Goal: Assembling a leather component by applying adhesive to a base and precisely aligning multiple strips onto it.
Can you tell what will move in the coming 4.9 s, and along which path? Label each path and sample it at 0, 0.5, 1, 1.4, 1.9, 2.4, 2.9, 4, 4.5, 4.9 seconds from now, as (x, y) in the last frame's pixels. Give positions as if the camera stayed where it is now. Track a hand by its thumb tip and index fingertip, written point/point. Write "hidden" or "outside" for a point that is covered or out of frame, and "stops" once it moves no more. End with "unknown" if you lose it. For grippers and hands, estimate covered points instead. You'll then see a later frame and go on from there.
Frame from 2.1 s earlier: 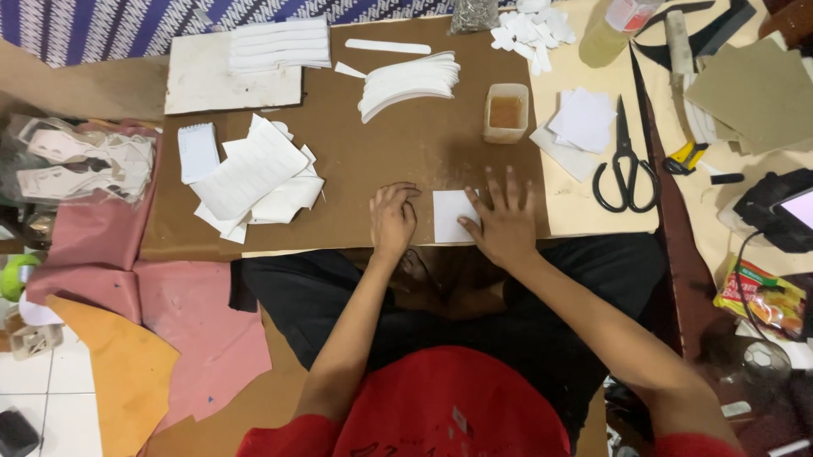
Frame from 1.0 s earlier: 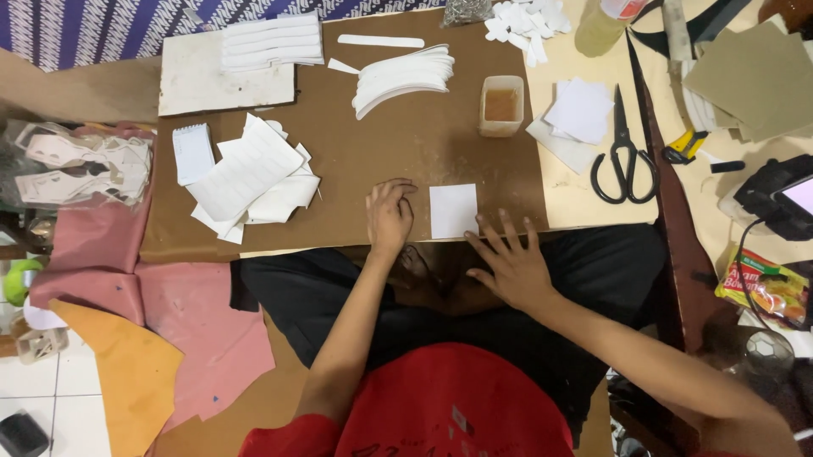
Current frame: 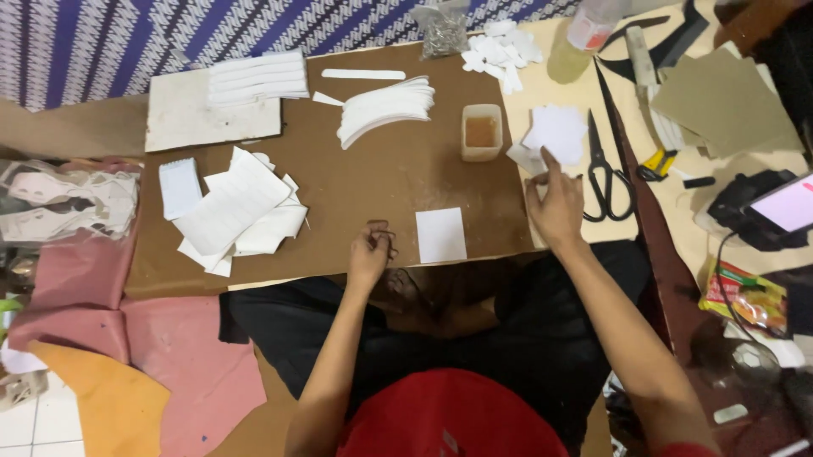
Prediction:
white rounded leather strip: hidden hidden hidden (437, 215) (457, 239) (456, 253) (470, 219) stops
left hand: (383, 238)/(387, 228) (356, 150)/(338, 144) (351, 145)/(348, 143) (423, 207)/(431, 200) (449, 253)/(451, 234) (432, 247)/(433, 247) (415, 220)/(416, 221) (416, 221)/(414, 220) (410, 224)/(410, 221) (409, 225)/(409, 223)
right hand: (530, 184)/(544, 150) (528, 198)/(548, 169) (530, 200)/(550, 173) (436, 224)/(473, 153) (433, 213)/(444, 207) (464, 253)/(458, 204) (490, 217)/(501, 170) (456, 214)/(474, 199) stops

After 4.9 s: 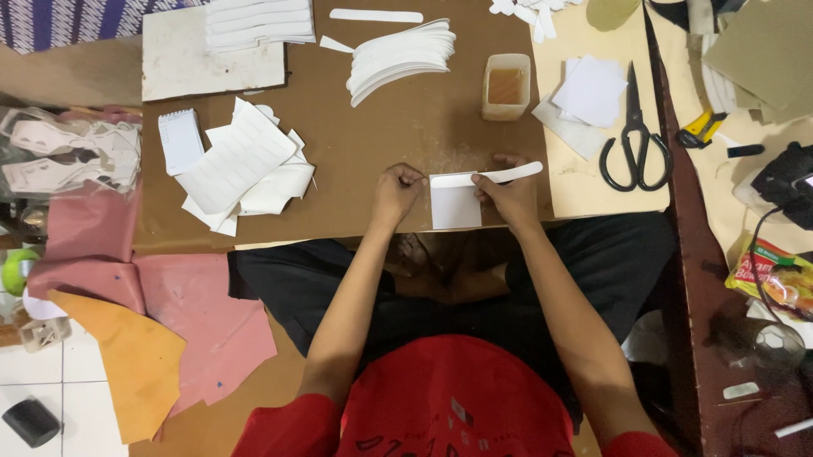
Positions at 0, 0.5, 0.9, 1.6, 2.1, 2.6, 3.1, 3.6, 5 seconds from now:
left hand: (422, 185)/(422, 183) (430, 184)/(422, 182) (432, 185)/(422, 182) (430, 185)/(421, 183) (430, 185)/(421, 182) (430, 186)/(420, 183) (426, 185)/(420, 183) (426, 186)/(419, 184) (357, 100)/(348, 107)
right hand: (477, 176)/(498, 159) (475, 178)/(496, 159) (475, 179)/(496, 160) (484, 177)/(507, 161) (482, 179)/(509, 161) (497, 168)/(569, 139) (441, 178)/(494, 123) (474, 179)/(533, 119) (529, 167)/(552, 139)

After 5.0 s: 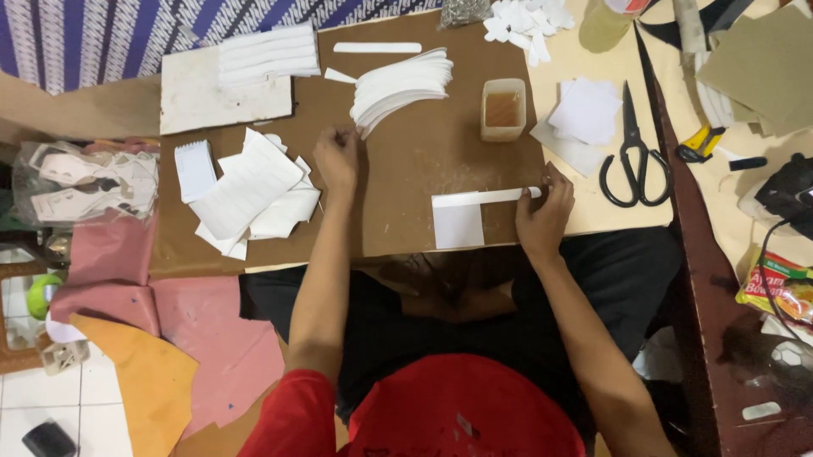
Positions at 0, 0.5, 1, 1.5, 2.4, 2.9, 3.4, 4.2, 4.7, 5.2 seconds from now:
white rounded leather strip: hidden (460, 178) (480, 230) (480, 213) stops
left hand: (359, 131)/(351, 137) (428, 166)/(424, 157) (431, 226)/(426, 223) (429, 214)/(424, 217) (421, 217)/(417, 216) (428, 216)/(423, 218) (431, 214)/(422, 218) (430, 217)/(419, 217) stops
right hand: (526, 191)/(547, 165) (471, 182)/(512, 127) (485, 227)/(493, 189) (482, 211)/(494, 177) (480, 212)/(492, 179) (480, 211)/(493, 180) (480, 211)/(492, 181) (479, 212)/(492, 179) (430, 209)/(459, 155) (466, 205)/(505, 149)

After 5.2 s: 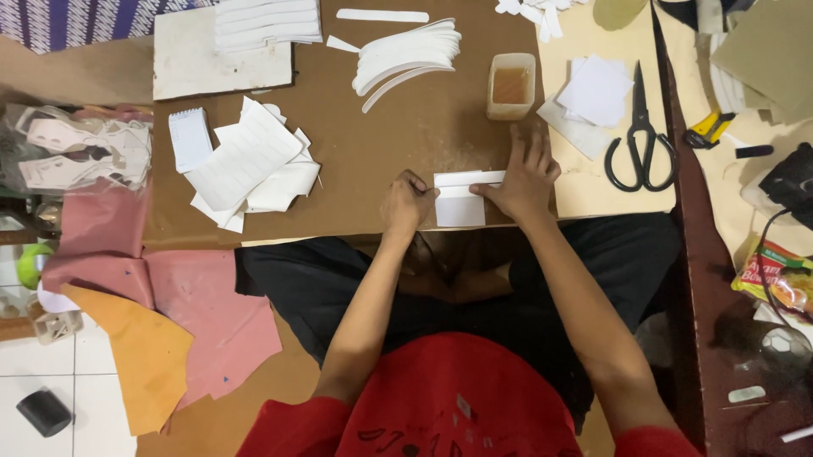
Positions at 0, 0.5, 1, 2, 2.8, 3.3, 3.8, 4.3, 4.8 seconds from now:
white rounded leather strip: (401, 77) (401, 77) (401, 77) (486, 187) (488, 207) (485, 201) (485, 203) (485, 204) (482, 196)
left hand: (435, 195)/(422, 194) (436, 197)/(422, 195) (363, 116)/(357, 117) (487, 233)/(487, 213) (434, 210)/(439, 211) (424, 207)/(420, 206) (427, 201)/(420, 206) (428, 205)/(421, 207) (430, 211)/(419, 208)
right hand: (473, 186)/(514, 128) (476, 191)/(519, 132) (586, 166)/(620, 145) (487, 164)/(523, 137) (488, 209)/(482, 177) (478, 201)/(476, 175) (478, 204)/(476, 176) (477, 206)/(475, 172) (475, 196)/(476, 164)

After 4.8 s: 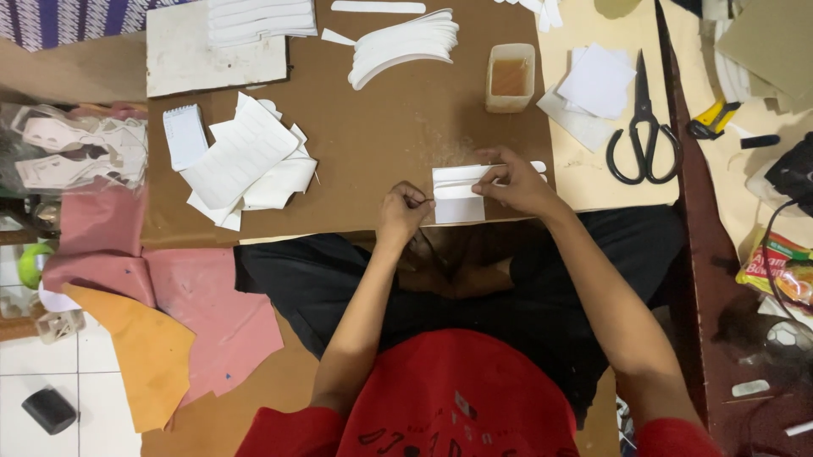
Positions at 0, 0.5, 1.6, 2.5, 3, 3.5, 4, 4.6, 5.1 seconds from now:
white square base piece: (459, 196) (459, 196) (459, 196) (459, 196) (459, 196) (459, 196) (465, 193) (471, 183) (447, 168)
white rounded leather strip: (488, 170) (488, 170) (488, 170) (488, 170) (488, 170) (488, 170) (500, 168) (507, 162) (477, 145)
white rounded leather strip: (488, 182) (488, 182) (488, 182) (488, 182) (488, 182) (488, 182) (502, 181) (507, 177) (478, 157)
white rounded leather strip: (484, 190) (486, 196) (489, 196) (489, 196) (493, 193) (492, 197) (496, 194) (502, 191) (477, 170)
left hand: (432, 205)/(421, 203) (432, 208)/(422, 203) (436, 198)/(423, 201) (436, 200)/(422, 200) (437, 197)/(422, 197) (436, 197)/(428, 198) (449, 187)/(437, 190) (465, 176)/(457, 175) (435, 155)/(430, 158)
right hand: (478, 190)/(479, 157) (472, 196)/(475, 164) (478, 197)/(480, 165) (492, 199)/(494, 166) (438, 188)/(465, 146) (471, 194)/(493, 146) (488, 179)/(504, 137) (535, 156)/(555, 135) (535, 146)/(553, 126)

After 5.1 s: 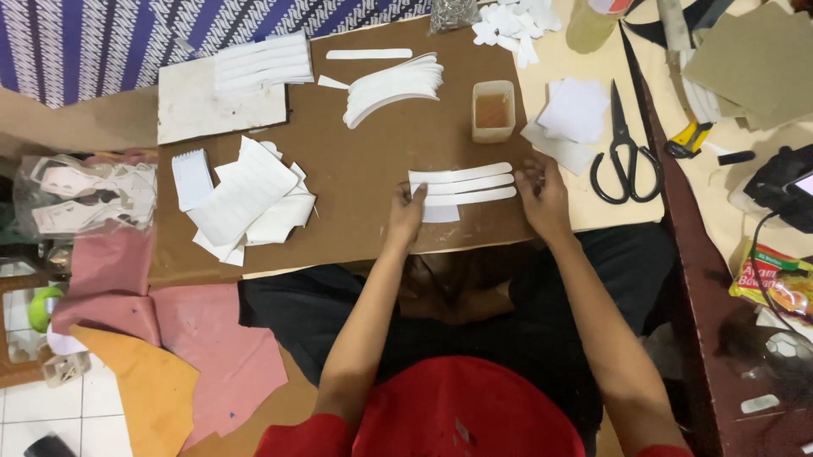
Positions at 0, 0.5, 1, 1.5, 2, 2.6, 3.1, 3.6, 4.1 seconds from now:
white rounded leather strip: hidden (391, 96) (389, 107) (458, 216) (458, 280) (473, 229) (463, 205) stops
left hand: (423, 183)/(420, 186) (364, 121)/(344, 116) (374, 113)/(367, 107) (435, 184)/(434, 182) (464, 271)/(469, 276) (428, 230)/(431, 228) (414, 205)/(412, 203) (397, 213)/(413, 205) (403, 209)/(412, 202)
right hand: (516, 173)/(532, 155) (522, 171)/(536, 158) (535, 170)/(548, 151) (454, 222)/(469, 166) (486, 232)/(499, 194) (469, 241)/(463, 202) (454, 205)/(452, 178) (452, 205)/(454, 183) (446, 209)/(448, 188)

